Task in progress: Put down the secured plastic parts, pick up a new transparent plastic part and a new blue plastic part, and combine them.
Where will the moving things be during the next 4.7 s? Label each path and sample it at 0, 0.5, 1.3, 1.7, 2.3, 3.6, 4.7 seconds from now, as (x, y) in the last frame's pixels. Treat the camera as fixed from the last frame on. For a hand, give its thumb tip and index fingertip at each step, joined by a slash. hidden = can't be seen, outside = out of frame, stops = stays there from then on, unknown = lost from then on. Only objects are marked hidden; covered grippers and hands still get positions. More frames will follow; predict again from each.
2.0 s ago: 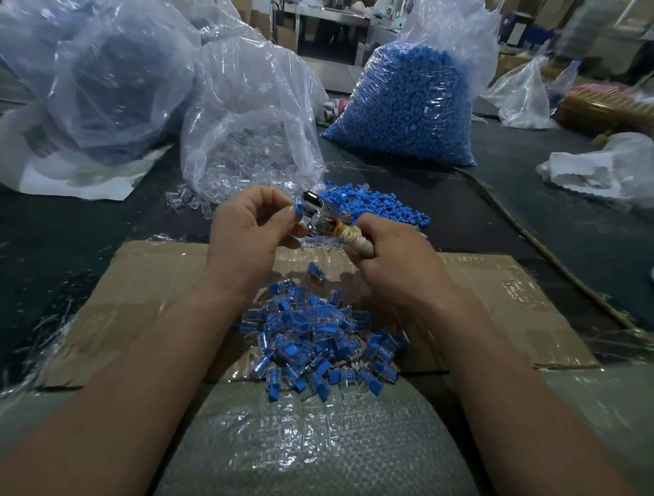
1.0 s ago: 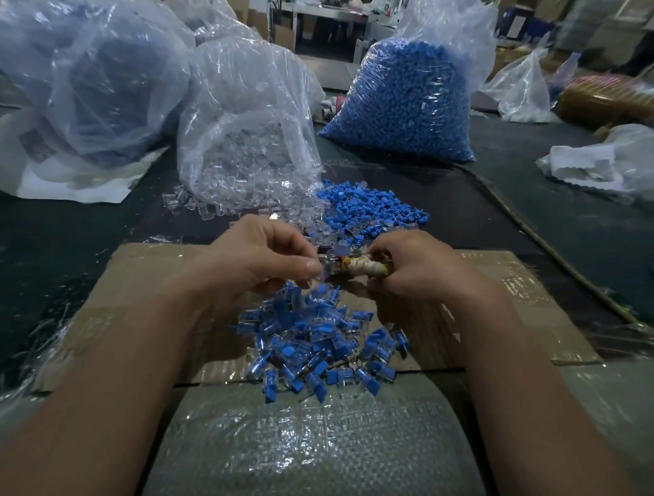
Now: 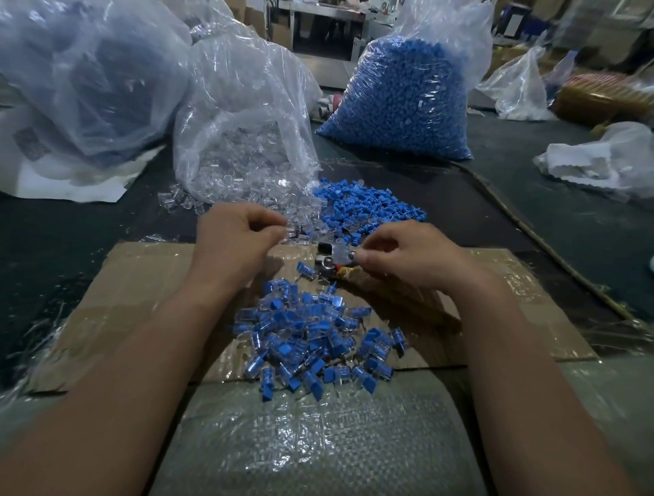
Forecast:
pliers with wrapped handle: (368, 278) (368, 278) (368, 278) (368, 278) (368, 278) (368, 278) (365, 223)
clear plastic part: (289, 231) (292, 226) (307, 233) (314, 235) (316, 238) (311, 236) (297, 221)
blue plastic part: hidden hidden (317, 230) (321, 234) (321, 237) (314, 232) (296, 215)
left hand: (284, 226)/(286, 216) (288, 226)/(294, 215) (303, 230)/(303, 225) (316, 237)/(317, 230) (320, 243)/(317, 236) (312, 238)/(310, 231) (291, 219)/(293, 215)
right hand: (348, 253)/(355, 248) (354, 238)/(346, 235) (310, 238)/(314, 220) (308, 245)/(312, 222) (307, 253)/(315, 232) (323, 245)/(326, 215) (355, 232)/(371, 237)

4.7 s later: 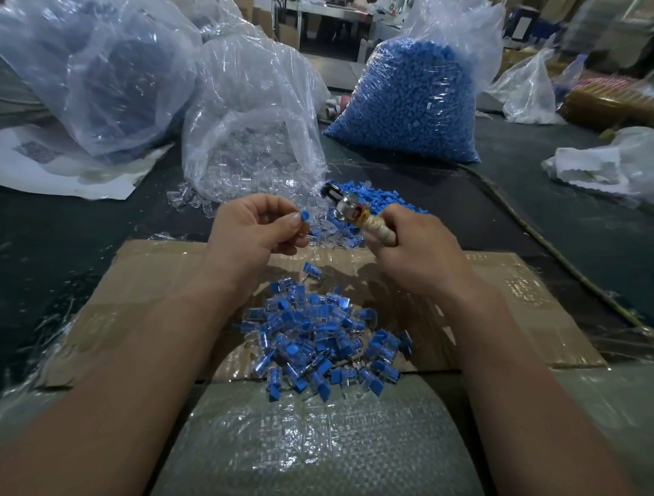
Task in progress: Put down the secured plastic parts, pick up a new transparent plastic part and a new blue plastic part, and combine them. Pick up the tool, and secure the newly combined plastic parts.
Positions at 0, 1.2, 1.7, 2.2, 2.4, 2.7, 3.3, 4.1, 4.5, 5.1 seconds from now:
pliers with wrapped handle: (374, 225) (354, 237) (368, 242) (372, 272) (375, 275) (374, 287) stops
clear plastic part: (306, 222) (308, 218) (291, 211) hidden hidden hidden hidden hidden hidden hidden
blue plastic part: (305, 216) (303, 215) (291, 204) hidden hidden hidden hidden hidden hidden hidden
clear plastic part: hidden hidden hidden hidden hidden hidden hidden (296, 226) (302, 224) (312, 229)
left hand: (299, 220)/(301, 216) (297, 218)/(301, 214) (288, 208)/(289, 202) (329, 256)/(324, 260) (269, 214)/(276, 207) (256, 223)/(262, 199) (269, 231)/(276, 212) (294, 222)/(298, 219) (300, 224)/(300, 222) (310, 230)/(308, 228)
right hand: (362, 234)/(379, 239) (346, 248)/(355, 250) (367, 259)/(364, 251) (358, 294)/(360, 266) (356, 301)/(358, 258) (351, 289)/(358, 258) (382, 227)/(389, 234) (356, 241)/(349, 235) (374, 239)/(370, 228) (343, 235)/(352, 229)

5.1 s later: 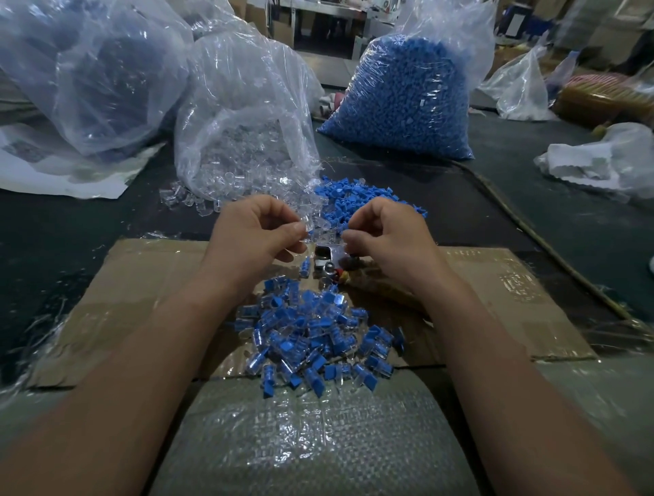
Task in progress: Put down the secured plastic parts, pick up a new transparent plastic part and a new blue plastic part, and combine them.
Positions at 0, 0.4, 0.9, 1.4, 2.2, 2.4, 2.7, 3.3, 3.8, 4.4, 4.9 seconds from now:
pliers with wrapped handle: (366, 280) (366, 280) (366, 280) (366, 280) (366, 280) (366, 280) (366, 280) (368, 262) (364, 224) (351, 234) (350, 236)
clear plastic part: (306, 226) (312, 230) (316, 235) (314, 233) (320, 237) (318, 238) (312, 229) (308, 226) (301, 221) stops
blue plastic part: (343, 232) (336, 220) (321, 231) (318, 229) (324, 234) (321, 235) (313, 223) (307, 220) (299, 215) stops
left hand: (304, 226)/(302, 225) (309, 231)/(306, 228) (318, 237)/(317, 229) (316, 238)/(315, 229) (320, 243)/(320, 235) (319, 242)/(318, 235) (310, 231)/(308, 225) (302, 227)/(300, 221) (293, 219)/(295, 216) stops
right hand: (337, 231)/(346, 225) (322, 233)/(326, 216) (311, 246)/(312, 226) (310, 242)/(306, 211) (321, 239)/(315, 213) (319, 241)/(313, 214) (352, 260)/(352, 224) (373, 275)/(366, 264) (352, 235)/(364, 231) (343, 250)/(350, 244) (344, 252)/(348, 246)

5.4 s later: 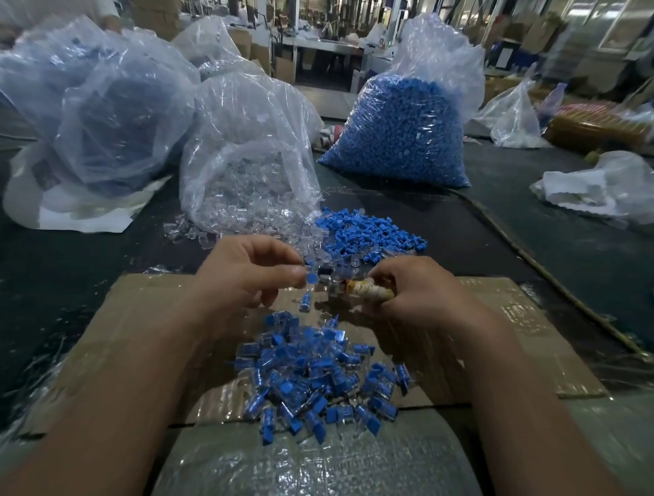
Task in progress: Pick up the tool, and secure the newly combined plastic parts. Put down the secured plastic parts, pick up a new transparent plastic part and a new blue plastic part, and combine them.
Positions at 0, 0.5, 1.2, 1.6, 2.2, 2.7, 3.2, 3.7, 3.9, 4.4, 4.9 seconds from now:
pliers with wrapped handle: (372, 290) (367, 307) (368, 316) stops
clear plastic part: hidden hidden hidden (289, 253) (288, 252) (293, 258) (295, 259) (307, 262) (310, 262) (312, 264) (315, 265)
left hand: (304, 279)/(304, 272) (261, 250)/(272, 236) (249, 265)/(265, 244) (287, 246)/(286, 250) (285, 247)/(290, 249) (292, 255)/(291, 260) (294, 255)/(296, 249) (305, 260)/(306, 252) (307, 263)/(308, 254) (312, 266)/(314, 257) (313, 266)/(312, 260)
right hand: (357, 306)/(360, 287) (350, 327)/(356, 284) (364, 277)/(372, 271) (383, 248)/(382, 230) (370, 262)/(361, 251) (375, 255)/(365, 252) (363, 258)/(364, 258) (321, 263)/(324, 252) (326, 259)/(317, 242) (321, 261)/(322, 259) (309, 273)/(304, 243)

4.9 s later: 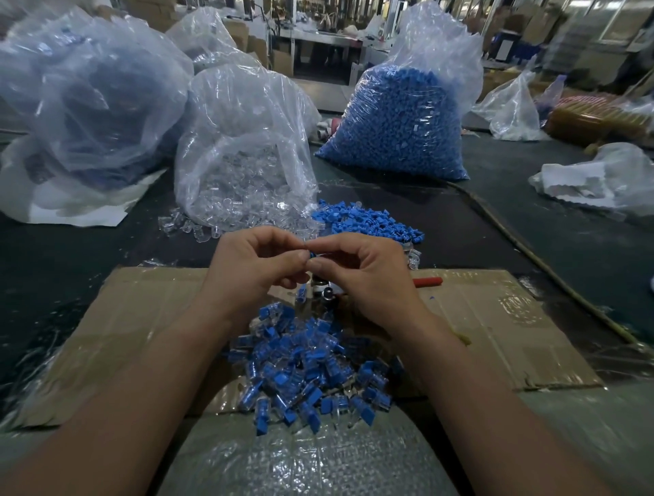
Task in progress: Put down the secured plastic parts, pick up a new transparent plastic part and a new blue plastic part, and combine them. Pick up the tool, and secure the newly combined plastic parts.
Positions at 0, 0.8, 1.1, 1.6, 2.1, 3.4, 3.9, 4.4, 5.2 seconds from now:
pliers with wrapped handle: (358, 311) (358, 311) (358, 311) (366, 287) (360, 251) (341, 265) stops
clear plastic part: (309, 258) (308, 263) (298, 254) (295, 254) (295, 250) (289, 247) stops
blue plastic part: (312, 255) (311, 258) (297, 248) (293, 248) (293, 244) (284, 244) stops
left hand: (307, 259)/(305, 252) (307, 265)/(307, 260) (292, 255)/(292, 249) (286, 253)/(288, 249) (287, 249)/(290, 246) (280, 246)/(285, 244) stops
right hand: (303, 266)/(297, 236) (311, 269)/(309, 237) (376, 328)/(365, 273) (377, 296)/(364, 285) (358, 263)/(363, 253) (350, 284)/(344, 276) (345, 280)/(341, 269) (344, 289)/(341, 278) (338, 279)/(334, 265)

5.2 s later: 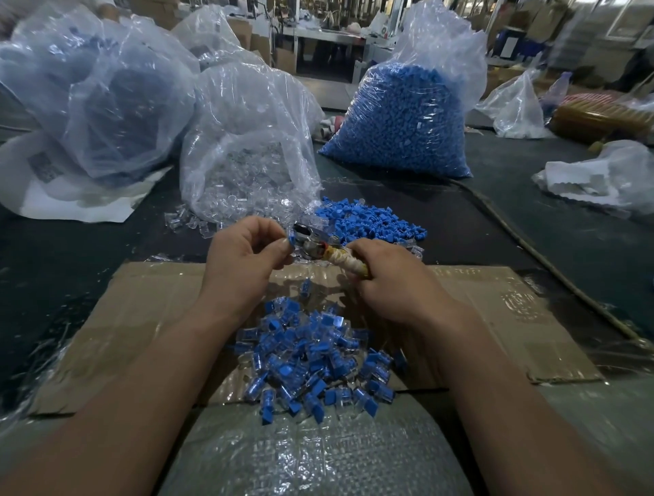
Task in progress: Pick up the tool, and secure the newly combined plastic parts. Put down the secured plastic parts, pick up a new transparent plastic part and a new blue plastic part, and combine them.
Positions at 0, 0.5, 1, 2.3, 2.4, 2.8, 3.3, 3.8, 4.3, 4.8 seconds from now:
pliers with wrapped handle: (345, 259) (348, 258) (347, 259) (365, 305) stops
clear plastic part: hidden hidden hidden hidden hidden (266, 229) (291, 231) (296, 239) (300, 250) (306, 253)
blue plastic part: hidden hidden hidden hidden hidden hidden hidden hidden (367, 241) (314, 250)
left hand: (286, 241)/(291, 239) (289, 242)/(295, 237) (282, 236)/(287, 233) (252, 251)/(258, 237) (251, 253)/(256, 239) (263, 226)/(267, 218) (289, 230)/(289, 240) (293, 237)/(292, 246) (294, 250)/(293, 243) (308, 254)/(309, 245)
right hand: (342, 274)/(339, 260) (344, 275)/(345, 267) (344, 273)/(344, 266) (357, 268)/(363, 266) (362, 260)/(368, 261) (382, 238)/(383, 244) (354, 258)/(351, 259) (349, 258)/(340, 244) (369, 233)/(359, 231) (320, 244)/(320, 245)

